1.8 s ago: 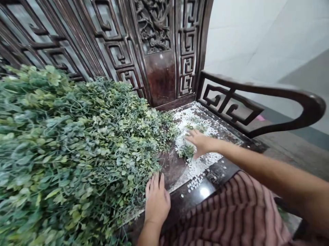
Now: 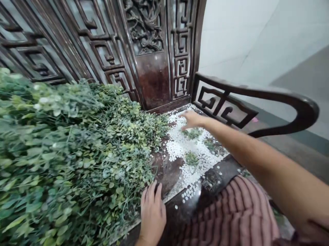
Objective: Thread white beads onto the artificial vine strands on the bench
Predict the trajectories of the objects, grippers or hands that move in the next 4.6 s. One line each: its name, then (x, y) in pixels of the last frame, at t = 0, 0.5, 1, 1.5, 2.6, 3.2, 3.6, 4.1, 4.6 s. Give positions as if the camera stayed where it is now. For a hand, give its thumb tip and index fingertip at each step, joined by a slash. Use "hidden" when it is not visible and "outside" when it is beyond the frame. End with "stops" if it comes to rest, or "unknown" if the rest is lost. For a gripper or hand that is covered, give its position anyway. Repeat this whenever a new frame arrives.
small green vine sprig: (191, 159) (194, 155) (199, 135) (176, 117) (90, 114) hidden hidden hidden hidden
dark green vine sprig: (212, 146) (212, 146) (210, 143) (197, 121) (112, 127) hidden hidden hidden hidden
left hand: (159, 199)/(163, 185) (191, 162)/(189, 154) (202, 140)/(193, 130) (177, 119)/(173, 117) (106, 126)/(76, 107) (106, 165)/(106, 152) (133, 176)/(128, 154) (135, 152)/(134, 141) (165, 139)/(161, 133)
right hand: (172, 107)/(174, 104) (203, 121)/(200, 123) (209, 149)/(211, 145) (199, 123)/(198, 120) (110, 134)/(110, 128) (159, 183)/(160, 147) (132, 180)/(138, 155) (144, 186)/(138, 160) (171, 150)/(173, 140)

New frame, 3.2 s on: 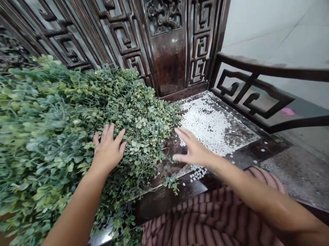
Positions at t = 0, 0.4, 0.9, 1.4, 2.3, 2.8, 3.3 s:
left hand: (125, 140)/(124, 130) (147, 150)/(142, 132) (148, 134)/(147, 124) (177, 122)/(173, 117) (173, 114)/(170, 109) (127, 189)/(143, 175) outside
right hand: (169, 159)/(171, 129) (145, 158)/(150, 137) (156, 163)/(150, 141) (182, 135)/(184, 127) (177, 172)/(172, 153) (183, 158)/(180, 145) (140, 208)/(133, 187)

